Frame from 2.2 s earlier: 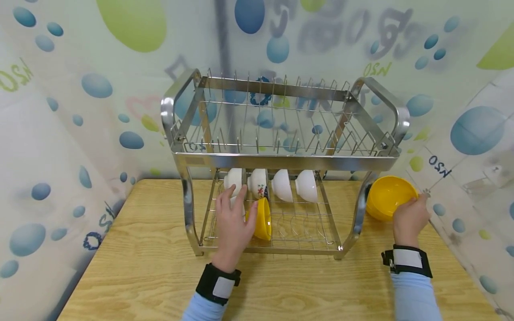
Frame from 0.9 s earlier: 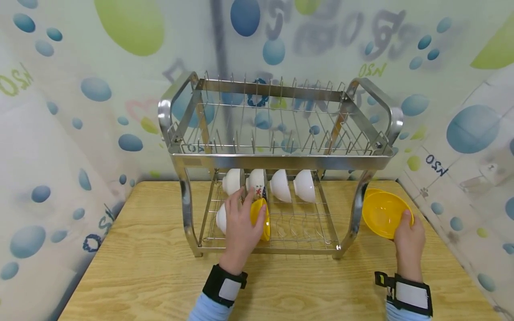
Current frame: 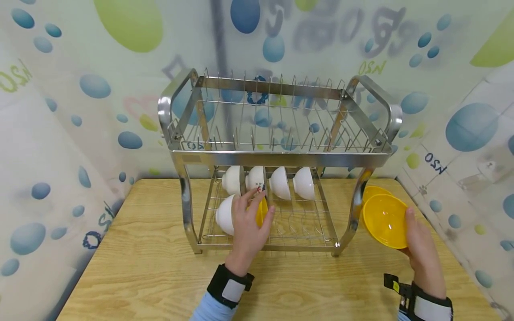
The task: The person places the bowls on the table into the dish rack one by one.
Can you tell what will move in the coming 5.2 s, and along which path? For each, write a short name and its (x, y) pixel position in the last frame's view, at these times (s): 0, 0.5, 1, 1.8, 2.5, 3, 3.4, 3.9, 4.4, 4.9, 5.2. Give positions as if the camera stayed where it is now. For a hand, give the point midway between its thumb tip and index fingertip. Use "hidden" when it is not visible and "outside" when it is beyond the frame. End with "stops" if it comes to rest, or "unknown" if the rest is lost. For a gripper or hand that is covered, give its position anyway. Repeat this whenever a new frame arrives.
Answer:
yellow plastic bowl: (388, 221) (385, 224) (377, 229) (347, 231) (329, 232) (319, 230) (308, 229) (298, 229) stops
left hand: (266, 200) (269, 202) (273, 203) (273, 202) (278, 203) (282, 203) (282, 204) (283, 206) (279, 209) stops
right hand: (397, 213) (396, 215) (388, 218) (357, 216) (339, 215) (330, 212) (317, 211) (305, 211) (303, 209) (301, 213) (301, 214)

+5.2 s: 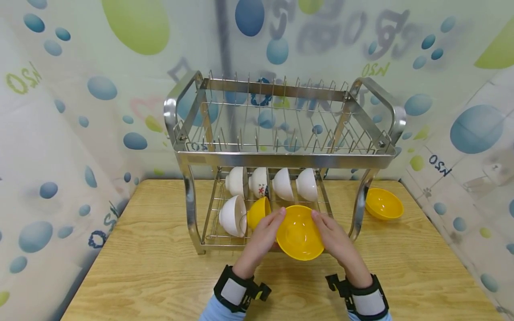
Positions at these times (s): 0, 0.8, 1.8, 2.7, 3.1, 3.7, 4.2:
yellow plastic bowl: (300, 233) (302, 233) (299, 227) (297, 223) (297, 217) (290, 206) (289, 207)
left hand: (284, 212) (285, 214) (280, 209) (280, 206) (285, 201) (291, 195) (292, 197)
right hand: (304, 215) (315, 215) (355, 225) (342, 238) stops

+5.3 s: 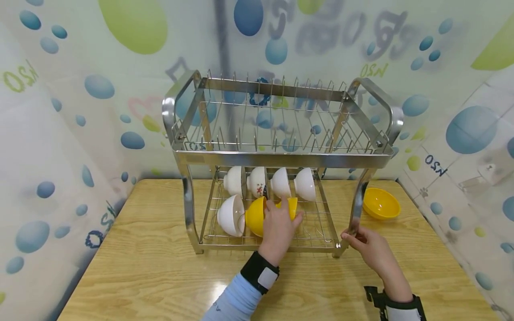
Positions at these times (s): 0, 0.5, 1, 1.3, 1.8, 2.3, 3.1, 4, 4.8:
left hand: (290, 205) (289, 206) (288, 209) (288, 209) (288, 208) (290, 208) (269, 206) (241, 202) (225, 205)
right hand: (339, 237) (339, 236) (338, 236) (338, 236) (339, 236) (338, 231) (356, 219) (374, 218) (392, 215)

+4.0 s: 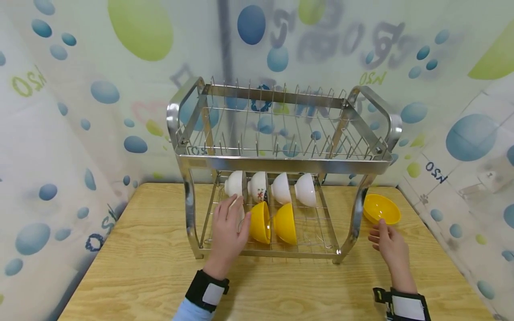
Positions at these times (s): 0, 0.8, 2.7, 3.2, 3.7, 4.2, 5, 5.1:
yellow plastic bowl: (381, 210) (381, 210) (383, 208) (385, 205) (389, 210) (392, 219) (387, 225) (385, 227)
left hand: (242, 206) (226, 209) (225, 200) (233, 194) (241, 193) (247, 192) (263, 196) (265, 197)
right hand: (375, 224) (392, 221) (393, 223) (399, 215) (406, 215) (410, 218) (404, 222) (402, 221)

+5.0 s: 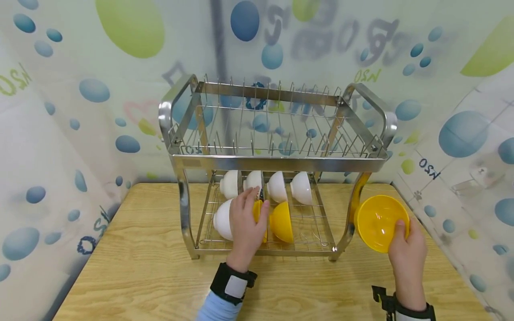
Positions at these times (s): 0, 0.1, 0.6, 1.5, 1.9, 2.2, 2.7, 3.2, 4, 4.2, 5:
yellow plastic bowl: (382, 223) (381, 224) (364, 227) (326, 228) (315, 225) (307, 223) (300, 223) (293, 222) (285, 227) stops
left hand: (259, 195) (261, 196) (267, 199) (272, 203) (277, 204) (276, 204) (272, 205) (269, 204) (267, 209) (267, 211) (268, 213)
right hand: (398, 219) (397, 218) (377, 217) (337, 214) (325, 211) (317, 209) (309, 209) (303, 207) (294, 210) stops

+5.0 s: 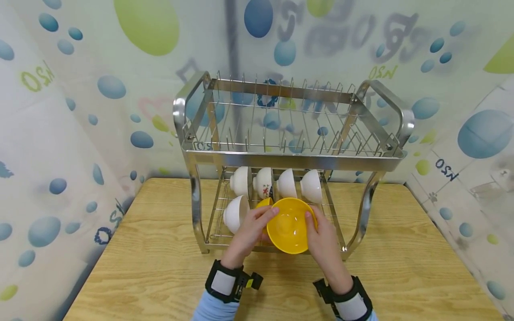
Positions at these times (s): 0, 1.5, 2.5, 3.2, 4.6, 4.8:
yellow plastic bowl: (292, 226) (286, 208) (288, 209) (316, 213) (325, 214) (323, 214)
left hand: (277, 211) (265, 199) (268, 199) (312, 203) (327, 208) (324, 209)
right hand: (300, 210) (349, 218) (355, 218) stops

